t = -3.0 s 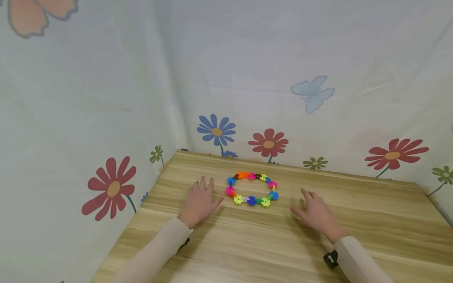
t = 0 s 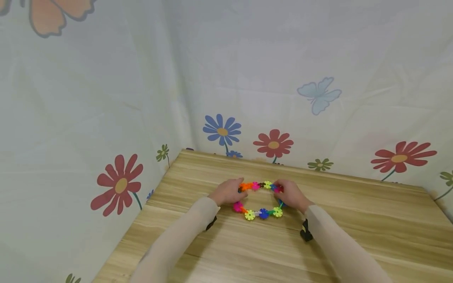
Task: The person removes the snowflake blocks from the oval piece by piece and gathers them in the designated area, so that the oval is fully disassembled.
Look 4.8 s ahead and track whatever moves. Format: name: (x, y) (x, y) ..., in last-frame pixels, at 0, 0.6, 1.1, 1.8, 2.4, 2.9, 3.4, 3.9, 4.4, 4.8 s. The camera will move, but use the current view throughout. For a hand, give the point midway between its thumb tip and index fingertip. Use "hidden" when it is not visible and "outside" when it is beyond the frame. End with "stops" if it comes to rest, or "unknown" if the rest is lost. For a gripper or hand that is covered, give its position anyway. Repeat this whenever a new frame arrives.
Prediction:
multicolored snowflake block oval: (260, 200) (260, 209) (258, 213) (258, 215) (257, 214) (260, 216) (266, 218) stops
blue snowflake block: (273, 187) (273, 192) (270, 195) stops
left hand: (241, 185) (249, 191) (256, 193) (253, 194) (246, 191) (248, 195) (251, 200) (255, 195) (260, 189) (262, 193)
right hand: (268, 189) (268, 194) (265, 197) (263, 196) (269, 197) (269, 195) stops

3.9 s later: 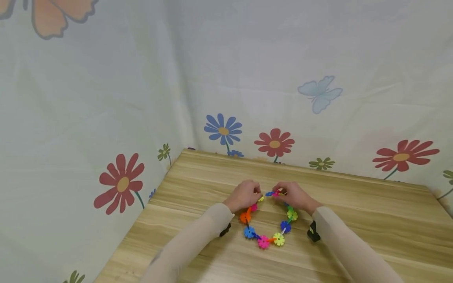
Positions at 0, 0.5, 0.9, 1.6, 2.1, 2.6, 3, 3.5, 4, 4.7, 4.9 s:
blue snowflake block: (269, 194) (269, 193) (270, 192) (269, 190) (269, 190) (268, 190) (267, 189) (265, 189) (248, 184) (223, 182) (217, 182)
left hand: (256, 194) (261, 189) (263, 192) (266, 191) (266, 190) (264, 190) (262, 190) (261, 189) (247, 184) (221, 182) (215, 181)

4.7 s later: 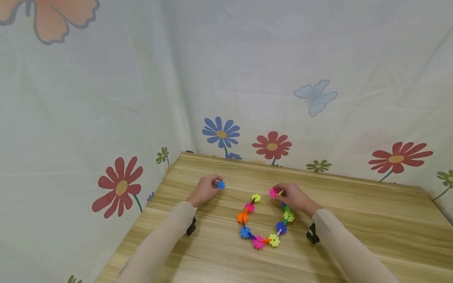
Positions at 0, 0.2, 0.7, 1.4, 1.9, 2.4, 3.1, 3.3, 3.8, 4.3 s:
blue snowflake block: (221, 185) (215, 184) (205, 185) stops
left hand: (219, 184) (213, 184) (202, 185) (200, 181) (206, 179) (226, 180) (249, 189) (253, 189) (258, 191) (258, 190)

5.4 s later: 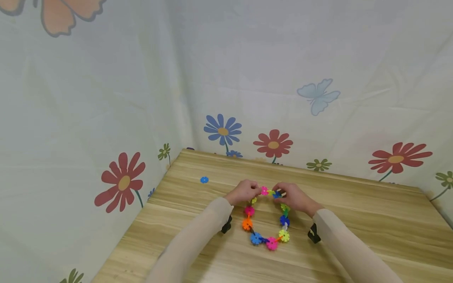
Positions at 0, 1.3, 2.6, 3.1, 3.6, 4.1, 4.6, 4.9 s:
pink snowflake block: (265, 190) (264, 194) (242, 186) (231, 184) (223, 186) stops
left hand: (255, 191) (260, 190) (239, 183) (228, 183) (221, 185) (219, 184) stops

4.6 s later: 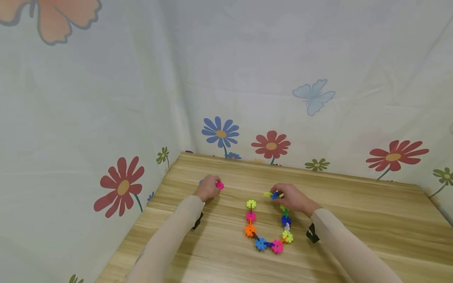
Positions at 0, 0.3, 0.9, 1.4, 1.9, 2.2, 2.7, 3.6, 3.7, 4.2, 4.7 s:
yellow snowflake block: (268, 194) (268, 194) (266, 194) (266, 194) (265, 193) (265, 193) (265, 193) (265, 193) (265, 193) (264, 192) (258, 190)
left hand: (216, 185) (216, 183) (235, 185) (250, 190) (258, 193) (258, 194) (258, 194) (261, 193) (261, 193) (260, 192) (255, 191)

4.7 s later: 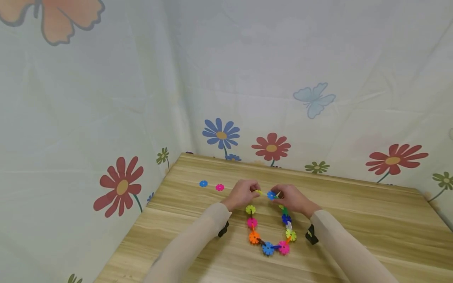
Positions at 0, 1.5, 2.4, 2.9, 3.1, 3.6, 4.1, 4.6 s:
yellow snowflake block: (258, 192) (211, 194) (204, 195) stops
left hand: (255, 192) (209, 192) (201, 194) (205, 187) (212, 186) (232, 189) (251, 192) (262, 192)

